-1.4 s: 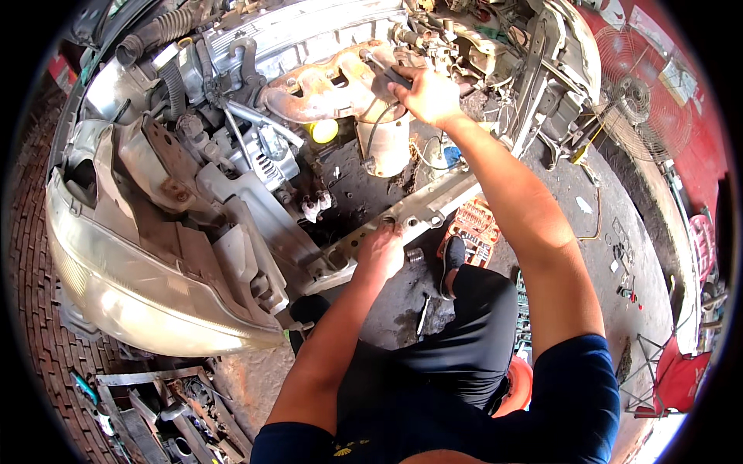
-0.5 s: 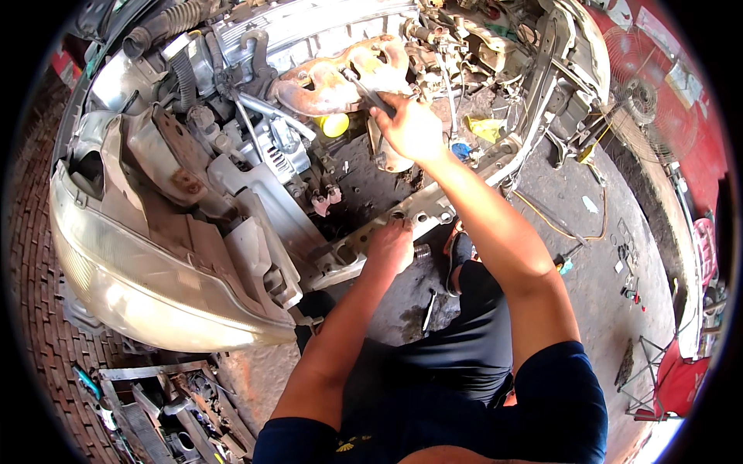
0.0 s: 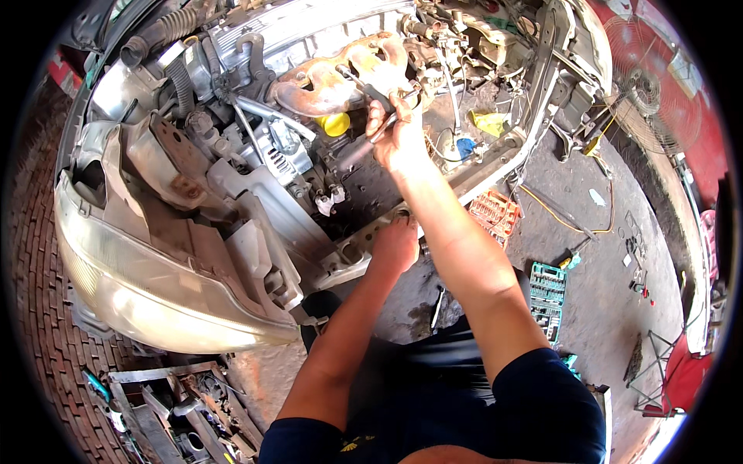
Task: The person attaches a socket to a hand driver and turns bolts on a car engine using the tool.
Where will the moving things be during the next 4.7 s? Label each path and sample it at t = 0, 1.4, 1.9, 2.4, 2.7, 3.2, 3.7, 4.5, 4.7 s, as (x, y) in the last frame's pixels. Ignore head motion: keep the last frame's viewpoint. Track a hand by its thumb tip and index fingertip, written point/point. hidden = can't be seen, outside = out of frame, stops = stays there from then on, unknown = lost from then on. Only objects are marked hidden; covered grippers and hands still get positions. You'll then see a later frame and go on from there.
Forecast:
black-handled socket driver with attached ratchet: (378, 97) (372, 98) (366, 101) (364, 98) (367, 98) (360, 95) (363, 101) (381, 103) (336, 128)
left hand: (412, 235)/(413, 222) (410, 236)/(409, 224) (409, 237)/(408, 223) (412, 238)/(410, 222) (410, 238)/(408, 224) (426, 232)/(419, 219) (426, 247)/(409, 219) (412, 235)/(412, 219) (415, 249)/(411, 221)
right hand: (392, 95)/(385, 97) (363, 110)/(365, 94) (369, 118)/(375, 101) (370, 120)/(370, 99) (362, 117)/(370, 89) (363, 104)/(364, 91) (364, 118)/(367, 94) (370, 116)/(371, 91) (334, 141)/(336, 116)

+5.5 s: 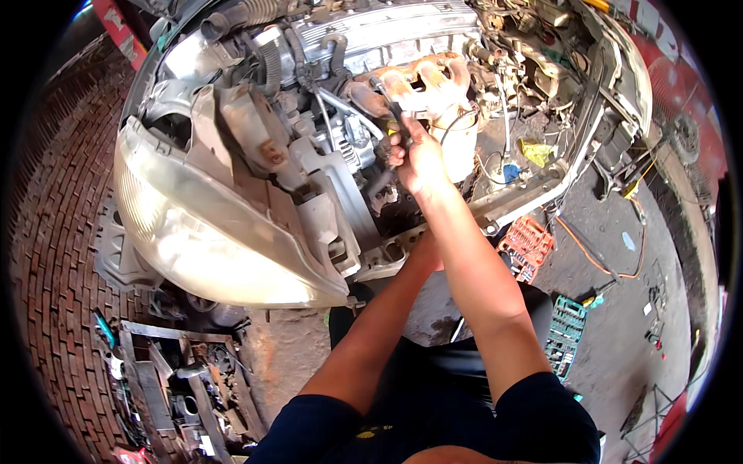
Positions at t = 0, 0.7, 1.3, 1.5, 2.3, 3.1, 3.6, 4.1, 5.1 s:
black-handled socket driver with attached ratchet: (397, 116) (401, 105) (389, 105) (399, 112) (396, 103) (402, 102) (400, 105) (398, 109) (398, 96)
right hand: (404, 113)/(389, 122) (400, 113)/(415, 116) (390, 114)/(408, 117) (401, 118)/(419, 118) (386, 118)/(395, 104) (392, 107)/(390, 102) (365, 126)/(361, 120) (388, 128)/(390, 109) (425, 112)/(406, 91)

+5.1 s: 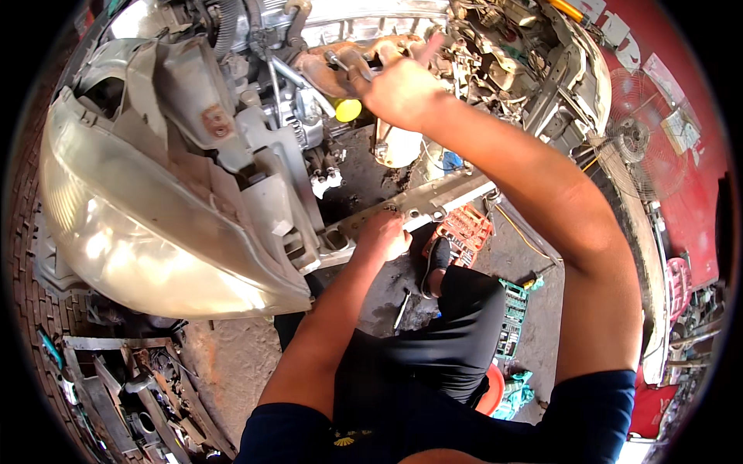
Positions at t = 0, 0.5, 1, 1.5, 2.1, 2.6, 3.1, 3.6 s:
black-handled socket driver with attached ratchet: (358, 78) (356, 95) (353, 79) (355, 84) (334, 125) (375, 161) (435, 190) (448, 198)
left hand: (406, 232)/(398, 223) (411, 233)/(408, 222) (404, 235)/(396, 226) (401, 235)/(395, 224) (403, 237)/(402, 219) (397, 233)/(395, 224) (353, 156)/(337, 135) (314, 82)/(298, 74)
right hand: (385, 97)/(366, 74) (349, 113)/(355, 85) (375, 108)/(368, 83) (370, 113)/(362, 81) (340, 151)/(342, 124) (373, 177)/(372, 157) (435, 202)/(431, 190) (450, 208)/(439, 198)

